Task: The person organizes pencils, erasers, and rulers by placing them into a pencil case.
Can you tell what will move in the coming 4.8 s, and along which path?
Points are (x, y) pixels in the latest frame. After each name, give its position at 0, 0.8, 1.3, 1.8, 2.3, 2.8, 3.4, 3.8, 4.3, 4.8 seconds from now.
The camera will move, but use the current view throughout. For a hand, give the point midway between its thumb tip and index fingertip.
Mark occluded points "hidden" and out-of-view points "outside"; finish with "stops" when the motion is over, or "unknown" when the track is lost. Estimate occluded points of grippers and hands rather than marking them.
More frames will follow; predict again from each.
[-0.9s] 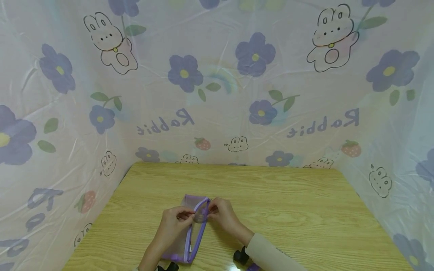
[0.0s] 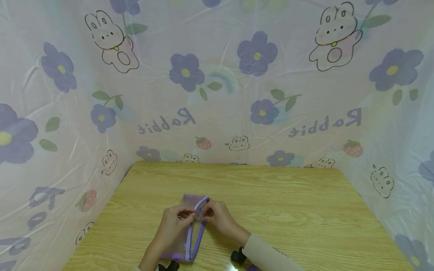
right hand: (204, 219) (210, 212) (223, 210) (231, 214) (240, 228) (249, 245) (258, 262) (259, 264) (260, 267) (259, 268)

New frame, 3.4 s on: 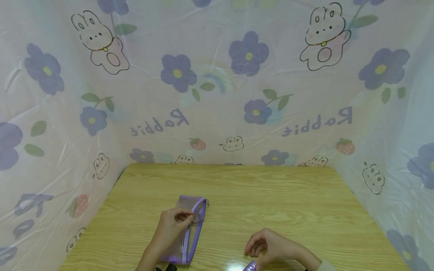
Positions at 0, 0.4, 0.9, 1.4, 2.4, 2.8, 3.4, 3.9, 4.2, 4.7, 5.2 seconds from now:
small purple eraser: (250, 267) (250, 267) (250, 267) (250, 268) (237, 251) (230, 243) (218, 234) (213, 230) (209, 228) (200, 227) (195, 225)
right hand: (253, 262) (254, 265) (255, 268) (254, 269) (242, 253) (234, 246) (222, 237) (217, 235) (213, 232) (204, 230) (198, 228)

